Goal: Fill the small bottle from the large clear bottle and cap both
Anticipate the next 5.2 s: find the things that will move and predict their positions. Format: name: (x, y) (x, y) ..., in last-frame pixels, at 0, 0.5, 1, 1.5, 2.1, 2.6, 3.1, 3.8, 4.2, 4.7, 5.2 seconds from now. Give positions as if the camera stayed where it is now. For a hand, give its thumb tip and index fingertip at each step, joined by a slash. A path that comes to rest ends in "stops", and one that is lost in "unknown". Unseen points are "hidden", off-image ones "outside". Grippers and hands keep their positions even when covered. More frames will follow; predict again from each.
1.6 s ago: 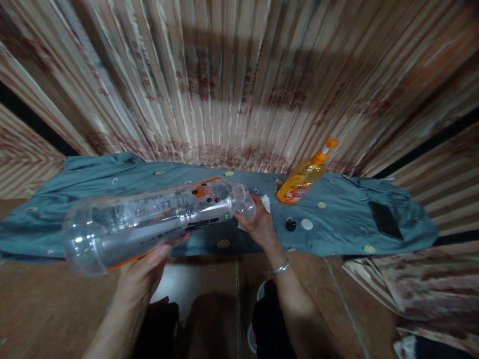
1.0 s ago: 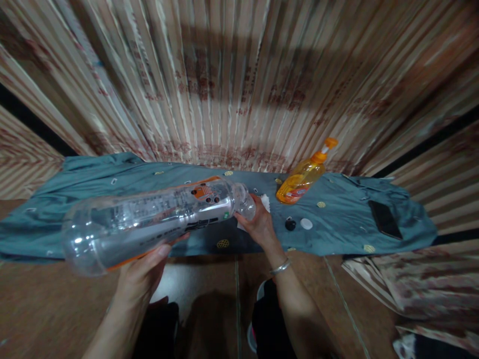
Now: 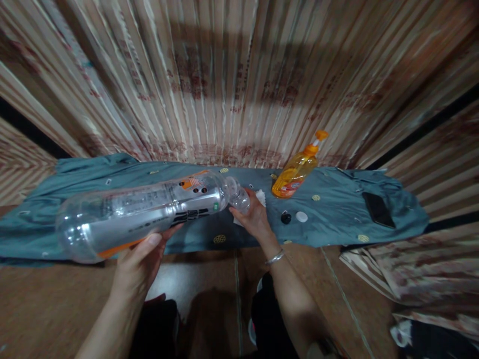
left hand: (160, 229)/(159, 222) (162, 227)/(157, 212) (163, 225)/(157, 221) (164, 228)/(152, 207) (164, 229)/(148, 199) (165, 229)/(152, 210) (163, 227)/(153, 202) (165, 227)/(145, 194) (164, 228)/(142, 196) (164, 226)/(144, 197) (162, 229)/(145, 200)

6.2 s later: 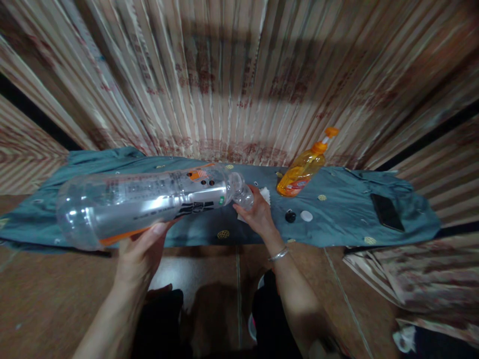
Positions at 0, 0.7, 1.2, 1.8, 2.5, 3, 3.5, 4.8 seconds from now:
left hand: (167, 219)/(148, 192) (167, 219)/(153, 195) (168, 218)/(151, 192) (167, 219)/(148, 192) (168, 217)/(147, 187) (166, 219)/(150, 192) (167, 218)/(152, 190) (163, 221)/(159, 206)

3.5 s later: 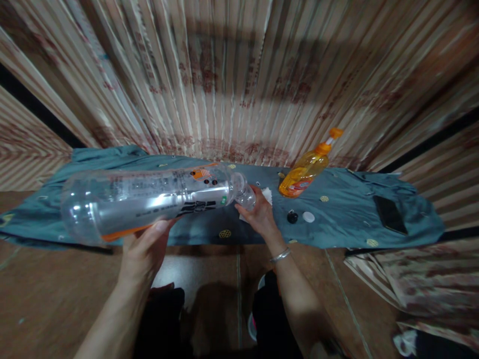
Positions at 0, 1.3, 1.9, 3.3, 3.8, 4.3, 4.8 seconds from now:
left hand: (170, 216)/(155, 188) (166, 219)/(162, 204) (166, 218)/(162, 218) (165, 217)/(161, 202) (166, 218)/(159, 203) (164, 219)/(158, 203) (164, 218)/(158, 210)

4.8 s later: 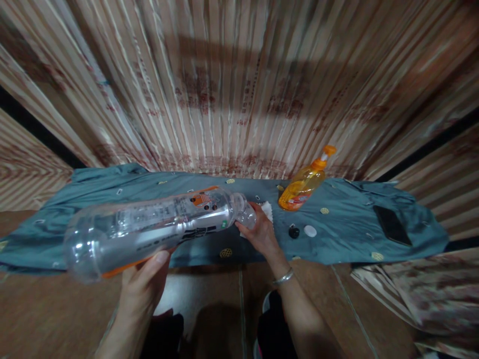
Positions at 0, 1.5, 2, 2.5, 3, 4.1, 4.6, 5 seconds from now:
left hand: (165, 246)/(160, 236) (165, 247)/(162, 236) (169, 244)/(163, 230) (167, 245)/(161, 226) (169, 244)/(163, 227) (168, 245)/(160, 225) (165, 246)/(160, 231) (165, 246)/(160, 234)

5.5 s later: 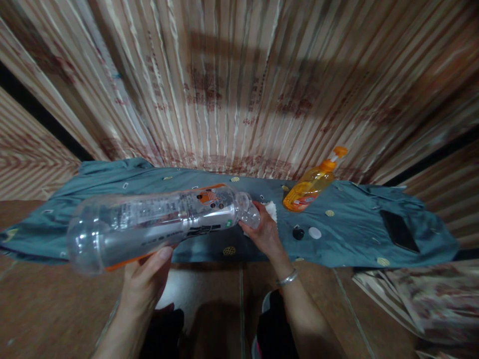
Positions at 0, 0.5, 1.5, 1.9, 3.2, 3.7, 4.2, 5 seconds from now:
large clear bottle with silver and orange label: (153, 224) (153, 225) (150, 224) (150, 224) (160, 221) (163, 216) (160, 215) (154, 219)
left hand: (171, 242)/(164, 223) (170, 242)/(163, 225) (168, 240)/(165, 218) (170, 241)/(166, 219) (175, 237)/(170, 219) (178, 233)/(172, 236) (172, 232)/(169, 235) (169, 237)/(170, 236)

